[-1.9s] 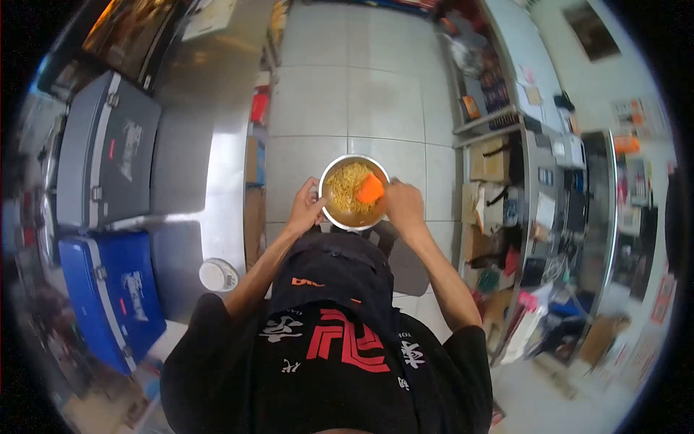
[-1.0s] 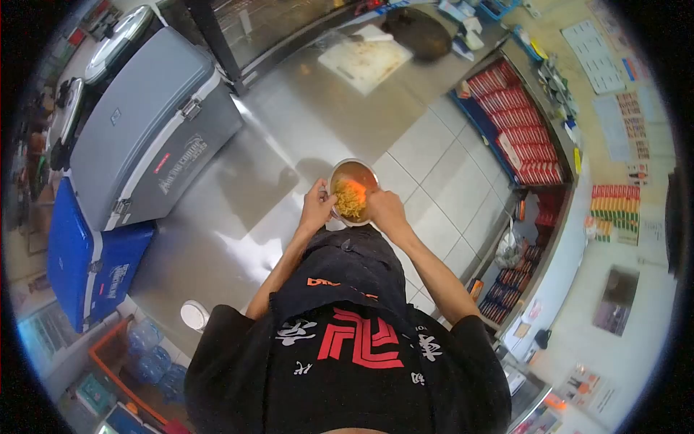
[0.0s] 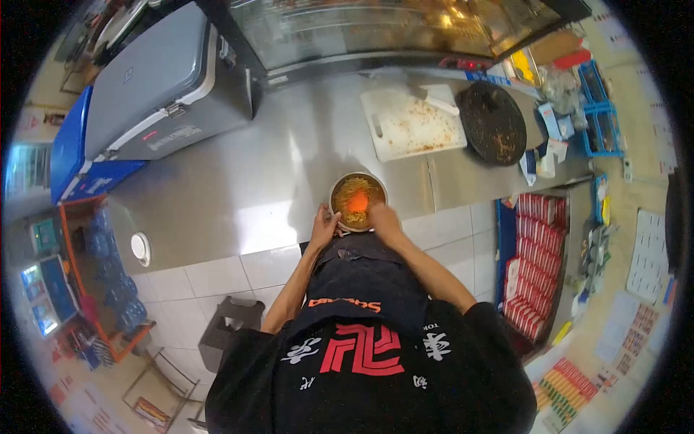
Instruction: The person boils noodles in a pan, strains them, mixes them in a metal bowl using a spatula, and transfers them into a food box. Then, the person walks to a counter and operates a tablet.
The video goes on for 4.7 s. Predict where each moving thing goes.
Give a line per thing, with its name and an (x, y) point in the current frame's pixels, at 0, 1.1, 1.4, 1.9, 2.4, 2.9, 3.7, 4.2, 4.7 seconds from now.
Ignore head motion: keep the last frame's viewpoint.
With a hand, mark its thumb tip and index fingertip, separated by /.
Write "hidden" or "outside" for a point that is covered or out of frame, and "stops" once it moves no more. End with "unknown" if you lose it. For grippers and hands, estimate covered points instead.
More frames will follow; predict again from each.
metal mixing bowl: (358, 202) (392, 192) (391, 192) (377, 197) (369, 200) (378, 205) (375, 200) stops
orange plastic spatula: (360, 203) (402, 194) (394, 190) (388, 182) (381, 181) (394, 192) (382, 196) (373, 204) (376, 196)
portion of cooked noodles: (352, 202) (389, 195) (388, 192) (373, 199) (367, 206) (370, 213) (369, 200) stops
left hand: (338, 212)/(333, 206) (374, 191)/(368, 187) (372, 197)/(366, 192) (359, 197)/(354, 192) (350, 191)/(346, 192) (362, 203)/(358, 201) (356, 209)/(350, 203) stops
right hand: (374, 214)/(376, 214) (406, 195)/(409, 193) (404, 200)/(404, 199) (398, 194)/(399, 190) (390, 198)/(389, 195) (399, 199)/(403, 199) (387, 204)/(390, 204) stops

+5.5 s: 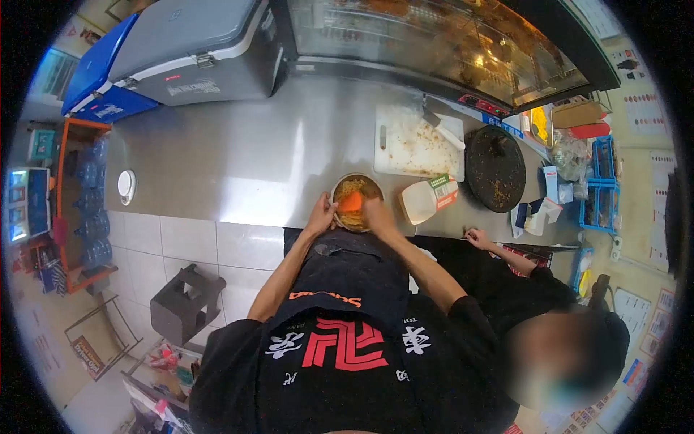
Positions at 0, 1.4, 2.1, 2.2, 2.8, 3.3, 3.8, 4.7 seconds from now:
orange plastic spatula: (352, 203) (364, 196) (356, 195) (360, 186) (362, 203) (368, 196) (369, 182) (364, 208)
portion of cooked noodles: (354, 204) (353, 209) (347, 210) (350, 206) (349, 210) (354, 184) (355, 204) (351, 191)
right hand: (371, 213)/(374, 213) (375, 204)/(377, 203) (368, 207)/(366, 196) (367, 209)/(364, 198) (372, 206)/(371, 200) (372, 207)/(371, 208) (371, 204)/(370, 201) (370, 214)/(368, 215)

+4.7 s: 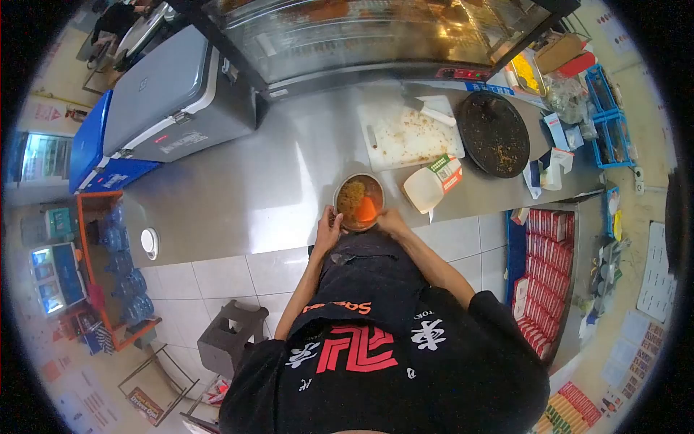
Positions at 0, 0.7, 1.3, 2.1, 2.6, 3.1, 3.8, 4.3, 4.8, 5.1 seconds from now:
metal mixing bowl: (359, 203) (357, 206) (360, 210) (357, 208) (363, 205) (376, 175) (361, 166) (364, 169) (373, 171) (378, 167)
orange plastic spatula: (369, 210) (360, 215) (363, 205) (361, 216) (369, 206) (377, 183) (376, 170) (373, 190) (374, 183) (376, 175)
portion of cooked noodles: (351, 197) (354, 210) (355, 224) (349, 209) (358, 217) (367, 192) (357, 182) (351, 179) (368, 165) (378, 157)
left hand: (340, 213)/(337, 213) (337, 214)/(334, 212) (347, 214)/(343, 212) (336, 215)/(333, 214) (344, 206)/(340, 205) (350, 181)/(345, 182) (336, 172)/(331, 172) (339, 178)/(333, 177) (351, 182)/(344, 183) (357, 179)/(349, 181)
right hand: (375, 215)/(374, 217) (375, 213)/(380, 211) (377, 202)/(382, 203) (375, 213)/(378, 212) (384, 208)/(385, 206) (393, 197)/(392, 188) (394, 181)/(392, 171) (380, 195)/(376, 191) (388, 184)/(378, 179) (396, 182)/(388, 177)

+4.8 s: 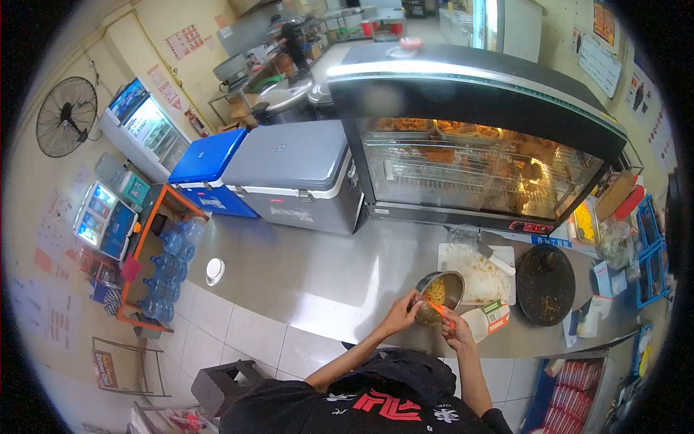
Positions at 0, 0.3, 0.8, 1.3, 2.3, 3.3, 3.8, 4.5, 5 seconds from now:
metal mixing bowl: (439, 297) (444, 296) (447, 289) (445, 285) (444, 279) (432, 274) (440, 275) (452, 279) (456, 291)
orange plastic spatula: (436, 308) (440, 302) (444, 297) (443, 294) (442, 292) (435, 290) (440, 292) (460, 294) (471, 275)
portion of cooked noodles: (436, 293) (446, 288) (452, 286) (451, 284) (449, 281) (439, 277) (447, 279) (452, 283) (456, 298)
left hand: (420, 302)/(415, 301) (425, 301)/(419, 301) (424, 295)/(420, 296) (422, 291)/(419, 292) (421, 288)/(419, 289) (409, 284)/(405, 286) (415, 285)/(412, 286) (427, 288)/(422, 289) (437, 288)/(432, 288)
right hand: (447, 311)/(440, 306) (454, 311)/(448, 307) (460, 312)/(457, 306) (459, 309)/(457, 302) (458, 308)/(456, 302) (451, 305)/(449, 299) (458, 307)/(455, 301) (461, 319)/(461, 312) (483, 289)/(480, 281)

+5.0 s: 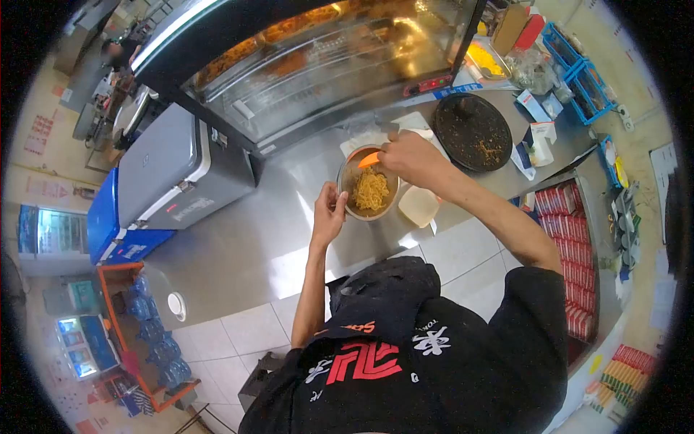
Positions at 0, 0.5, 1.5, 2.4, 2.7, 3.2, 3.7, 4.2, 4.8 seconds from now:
metal mixing bowl: (369, 183) (412, 179) (438, 190) (446, 181) (435, 186) (434, 180) (438, 179) (423, 160) (329, 195)
orange plastic spatula: (372, 159) (416, 188) (444, 199) (433, 206) (444, 191) (421, 200) (430, 209) (427, 222) (433, 206)
portion of cooked noodles: (371, 191) (403, 190) (422, 203) (416, 214) (417, 208) stops
left hand: (346, 192)/(343, 194) (392, 183)/(388, 184) (415, 188)/(416, 186) (423, 178)/(423, 178) (416, 179)/(418, 175) (410, 175)/(411, 173) (418, 179)/(420, 177) (400, 161)/(398, 162) (308, 216)/(304, 219)
right hand: (395, 167)/(387, 160) (441, 205)/(432, 191) (453, 218)/(451, 208) (441, 231)/(445, 215) (444, 222)/(448, 203) (431, 226)/(433, 211) (439, 232)/(441, 214) (431, 239)/(434, 227) (438, 219)/(439, 213)

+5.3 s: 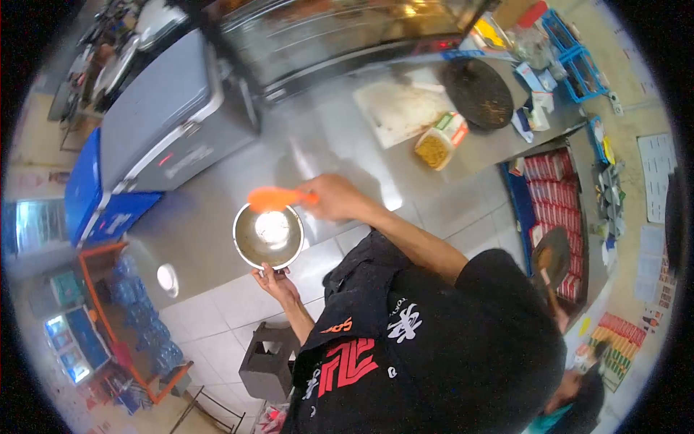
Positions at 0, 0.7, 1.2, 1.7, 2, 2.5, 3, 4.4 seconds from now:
metal mixing bowl: (269, 234) (173, 360) (144, 368) (87, 307) (73, 258) (69, 204) (73, 142) (106, 44)
orange plastic spatula: (282, 199) (179, 367) (147, 371) (88, 311) (74, 261) (69, 208) (72, 145) (105, 47)
red noodle packet: hidden hidden hidden hidden hidden hidden (45, 115) (82, 78)
left hand: (263, 265)/(261, 267) (183, 376)/(186, 376) (150, 379)/(151, 380) (88, 318)/(89, 320) (73, 269)/(74, 271) (66, 212)/(68, 213) (69, 146)/(71, 145) (84, 77)/(83, 85)
right hand: (307, 204)/(303, 194) (228, 330)/(232, 319) (131, 329)/(133, 323) (135, 312)/(141, 306) (108, 261)/(111, 257) (70, 199)/(74, 199) (75, 142)/(76, 143) (106, 41)/(107, 42)

